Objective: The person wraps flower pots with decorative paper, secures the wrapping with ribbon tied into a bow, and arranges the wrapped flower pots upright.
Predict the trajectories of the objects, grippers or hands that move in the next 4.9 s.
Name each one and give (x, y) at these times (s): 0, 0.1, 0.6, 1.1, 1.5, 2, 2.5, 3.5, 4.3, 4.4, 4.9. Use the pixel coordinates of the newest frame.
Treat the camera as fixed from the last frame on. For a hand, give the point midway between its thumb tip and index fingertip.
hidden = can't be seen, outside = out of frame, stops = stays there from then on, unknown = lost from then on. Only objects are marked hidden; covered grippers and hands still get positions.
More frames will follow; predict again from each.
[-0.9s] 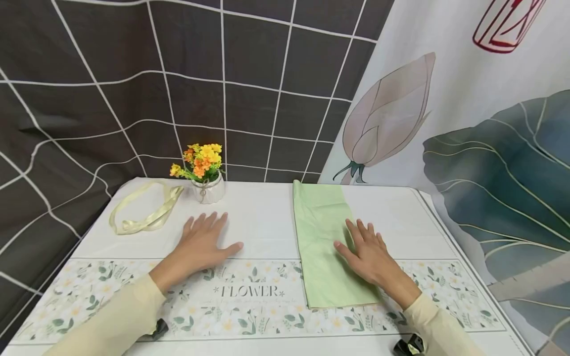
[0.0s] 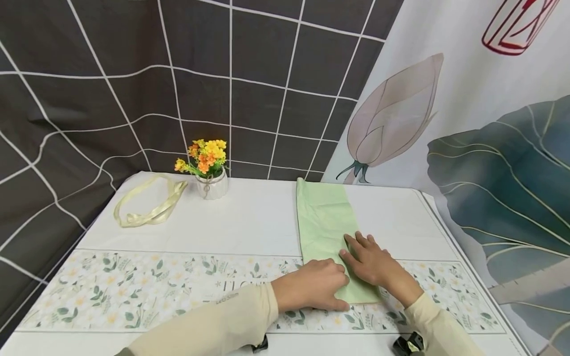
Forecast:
green and peach wrapping paper: (328, 237) (328, 239) (330, 236) (333, 236) (334, 236) (334, 239) (306, 234) (299, 236) stops
left hand: (348, 300) (347, 304) (346, 299) (343, 286) (332, 277) (309, 270) (273, 271) (253, 282) (269, 218) (272, 215) (271, 212)
right hand: (347, 245) (347, 245) (347, 243) (373, 224) (384, 245) (360, 259) stops

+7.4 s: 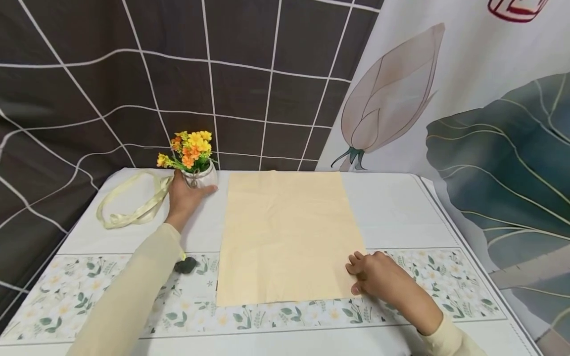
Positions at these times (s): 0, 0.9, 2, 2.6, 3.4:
white pot with yellow and orange flowers: (196, 163) (256, 166) (335, 210) (324, 210) (320, 210)
left hand: (199, 174) (250, 179) (322, 210) (320, 209) (240, 217)
right hand: (352, 282) (352, 280) (352, 281) (331, 214) (322, 210)

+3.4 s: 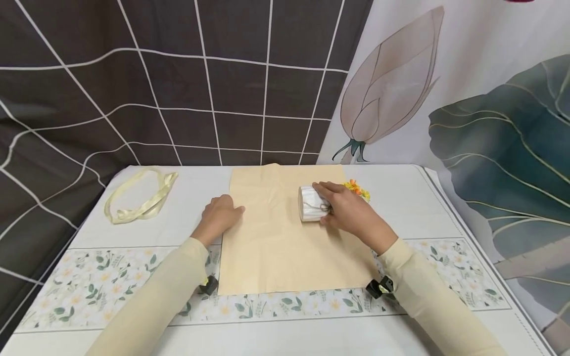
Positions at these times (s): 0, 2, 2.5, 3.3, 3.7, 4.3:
green and peach wrapping paper: (287, 225) (330, 218) (335, 216) (330, 237) (330, 236) (328, 193)
white pot with yellow and orange flowers: (319, 203) (369, 191) (372, 203) (367, 192) (369, 193) (325, 163)
left hand: (241, 212) (322, 194) (320, 197) (320, 195) (319, 192) (313, 202)
right hand: (321, 203) (338, 205) (367, 157) (323, 205) (326, 209) (335, 211)

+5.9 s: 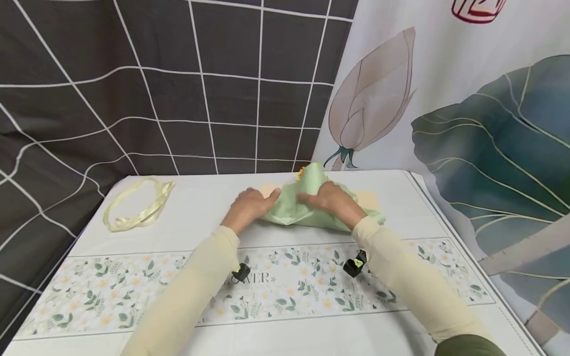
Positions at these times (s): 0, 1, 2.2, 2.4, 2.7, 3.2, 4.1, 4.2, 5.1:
green and peach wrapping paper: (307, 205) (307, 206) (314, 204) (316, 206) (325, 203) (329, 201) (326, 195) (323, 195) (314, 204)
white pot with yellow and orange flowers: (302, 172) (306, 168) (307, 166) (307, 166) hidden hidden hidden hidden (316, 167)
left hand: (272, 195) (274, 203) (286, 180) (298, 182) (317, 186) (324, 192) (327, 191) (325, 191) (313, 177)
right hand: (316, 196) (309, 196) (313, 189) (314, 190) (319, 175) (352, 190) (344, 184) (336, 179) (319, 178)

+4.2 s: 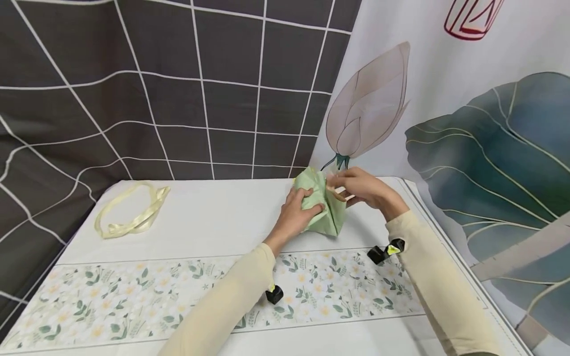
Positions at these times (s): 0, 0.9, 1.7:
green and peach wrapping paper: (321, 201) (311, 210) (307, 202)
left hand: (322, 197) (311, 182) (302, 191)
right hand: (334, 186) (317, 184) (309, 202)

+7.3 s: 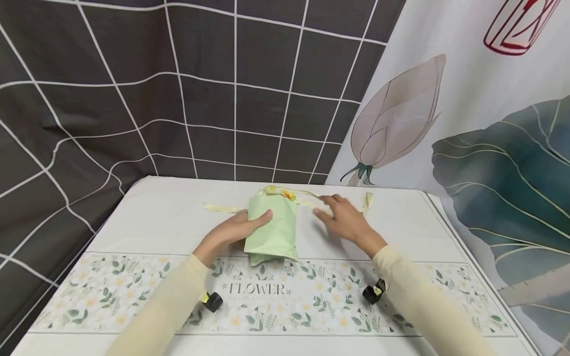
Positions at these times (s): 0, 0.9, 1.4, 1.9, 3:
green and peach wrapping paper: (273, 227) (291, 225) (291, 225) (289, 226) (283, 232)
white pot with yellow and orange flowers: (285, 194) (300, 193) (303, 194) (301, 194) (293, 196)
pale yellow satin ribbon: (307, 201) (324, 206) (321, 204) (257, 201) (257, 201)
left hand: (272, 217) (289, 217) (237, 210) (244, 220) (288, 233)
right hand: (319, 203) (295, 239) (295, 238) (291, 239) (340, 233)

